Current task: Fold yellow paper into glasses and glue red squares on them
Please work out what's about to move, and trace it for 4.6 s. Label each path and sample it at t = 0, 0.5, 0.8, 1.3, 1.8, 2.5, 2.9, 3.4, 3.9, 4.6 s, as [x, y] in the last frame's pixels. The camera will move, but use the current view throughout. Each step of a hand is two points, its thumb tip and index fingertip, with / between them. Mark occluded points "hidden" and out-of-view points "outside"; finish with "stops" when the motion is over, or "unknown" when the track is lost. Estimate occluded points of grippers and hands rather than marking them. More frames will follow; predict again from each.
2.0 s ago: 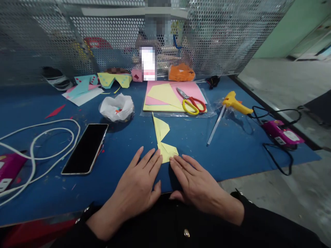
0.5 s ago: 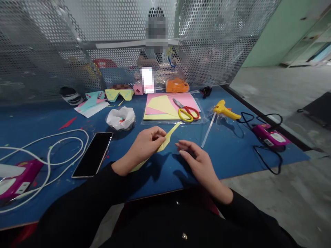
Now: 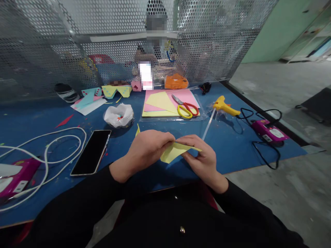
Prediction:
folded yellow paper glasses: [170, 151] [161, 148] [150, 147] [148, 149] [139, 149] [146, 153] [150, 157] [146, 162] [159, 157] [160, 162]
yellow hot glue gun: [223, 106] [223, 106] [221, 104] [222, 105] [217, 114] [205, 138] [205, 140] [204, 139] [189, 143] [182, 168]
left hand: [169, 141]/[172, 142] [158, 140]/[162, 137] [140, 133]/[141, 124] [133, 151]/[132, 150] [143, 160]/[137, 165] [158, 181]/[155, 157] [165, 174]/[170, 168] [182, 158]/[182, 154] [150, 163]/[151, 164] [152, 164]/[157, 165]
right hand: [181, 149]/[177, 143] [223, 119]/[227, 108] [222, 112]/[226, 110] [225, 114]/[226, 109] unknown

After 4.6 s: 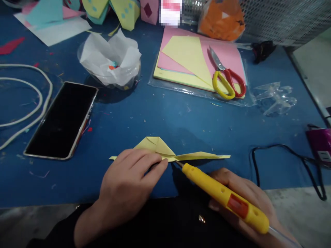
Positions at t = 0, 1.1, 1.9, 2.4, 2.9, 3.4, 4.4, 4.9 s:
folded yellow paper glasses: [168, 153] [169, 155] [169, 153] [175, 152] [174, 153] [171, 149] [170, 156] [173, 158]
yellow hot glue gun: [225, 196] [219, 194] [226, 194] [235, 196] [182, 191] [169, 191] [166, 189] [170, 188]
left hand: [162, 163]/[167, 162] [159, 164]/[167, 164] [161, 164]/[166, 163] [146, 164]/[149, 152] [119, 165]/[125, 166] [112, 172]/[124, 167] [113, 173]/[122, 169] [116, 171]/[123, 169]
right hand: [204, 193]/[213, 195] [204, 193]/[214, 197] [211, 196]/[220, 197] [216, 198]/[217, 194] [164, 196]/[173, 188] [154, 193]/[168, 192] [153, 191]/[167, 194] [158, 192]/[171, 194]

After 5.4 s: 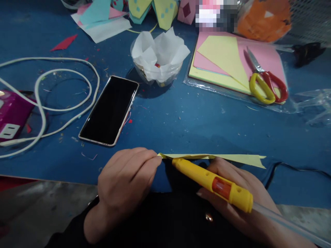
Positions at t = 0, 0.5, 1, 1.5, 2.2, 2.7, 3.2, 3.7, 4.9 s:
folded yellow paper glasses: [208, 156] [208, 157] [206, 150] [210, 150] [207, 154] [207, 154] [206, 154] [206, 153] [212, 144]
yellow hot glue gun: [213, 183] [211, 183] [240, 190] [224, 180] [216, 179] [213, 178] [215, 179] [219, 182] outside
left hand: [156, 160]/[161, 159] [157, 159]/[161, 159] [154, 156]/[159, 158] [158, 161]/[161, 159] [155, 164]/[163, 160] [154, 158]/[162, 157] [155, 158]/[162, 157] [154, 157]/[161, 157] [162, 153]/[171, 143]
right hand: [200, 185]/[214, 191] [200, 185]/[213, 190] [214, 191]/[229, 195] [209, 182]/[224, 190] [202, 183]/[217, 186] [200, 182]/[214, 186] [199, 183]/[213, 186] [203, 184]/[218, 191] [300, 181]/[295, 171]

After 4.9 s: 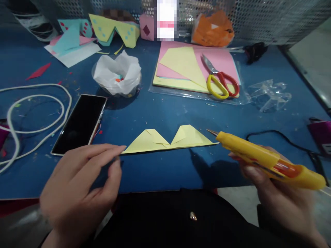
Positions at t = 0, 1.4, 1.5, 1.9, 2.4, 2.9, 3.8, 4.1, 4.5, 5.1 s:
folded yellow paper glasses: [168, 144] [167, 135] [167, 134] [167, 134] [167, 133] [165, 133] [150, 144] [148, 145] [149, 145] [165, 146]
yellow hot glue gun: [269, 161] [260, 171] [258, 171] [257, 170] [255, 170] [258, 170] [299, 85] [288, 86] [297, 94] [297, 94]
left hand: [122, 158]/[128, 149] [194, 146]/[196, 150] [194, 146]/[196, 150] [196, 146]/[195, 150] [195, 146]/[194, 147] [194, 149]/[195, 149] [196, 147]/[191, 152] [194, 147]/[190, 152] [193, 150]/[191, 154] [183, 186]/[190, 172]
right hand: [239, 164]/[238, 156] [246, 176]/[256, 182] [244, 176]/[255, 181] [244, 175]/[256, 182] [243, 175]/[259, 183] [247, 175]/[263, 185] [299, 98]/[293, 90] [302, 91]/[290, 89] [213, 170]/[205, 155] [200, 170]/[199, 151]

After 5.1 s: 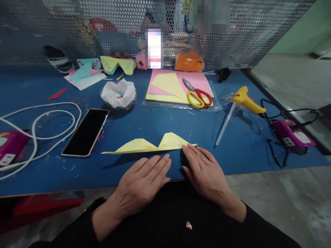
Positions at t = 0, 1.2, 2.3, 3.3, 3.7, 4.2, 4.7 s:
left hand: [169, 175]/[174, 163] [166, 179]/[161, 155] [131, 176]/[125, 157] [164, 181]/[165, 155] [164, 184]/[161, 155] [123, 183]/[112, 154] [157, 179]/[154, 154]
right hand: [185, 165]/[182, 148] [186, 164]/[182, 148] [186, 163]/[183, 149] [172, 171]/[175, 149] [187, 165]/[189, 146] [187, 165]/[188, 146] [184, 165]/[186, 145]

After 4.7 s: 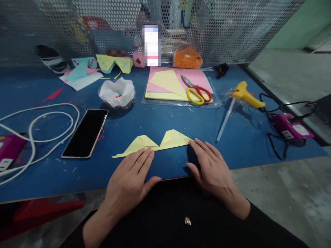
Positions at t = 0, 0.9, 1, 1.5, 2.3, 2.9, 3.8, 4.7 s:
folded yellow paper glasses: [158, 146] [158, 145] [158, 146] [168, 138] [163, 122] [162, 134] [160, 131] [159, 130]
left hand: [160, 177]/[156, 152] [145, 175]/[140, 150] [134, 175]/[131, 150] [167, 150]/[166, 144] [172, 132]/[174, 130] [163, 151]/[167, 145] [169, 156]/[172, 147] [147, 130]/[148, 126]
right hand: [187, 162]/[188, 142] [189, 163]/[194, 140] [194, 162]/[201, 138] [193, 135]/[191, 134] [185, 125]/[189, 132] [181, 144]/[177, 145] [174, 138]/[175, 142] [185, 147]/[181, 135]

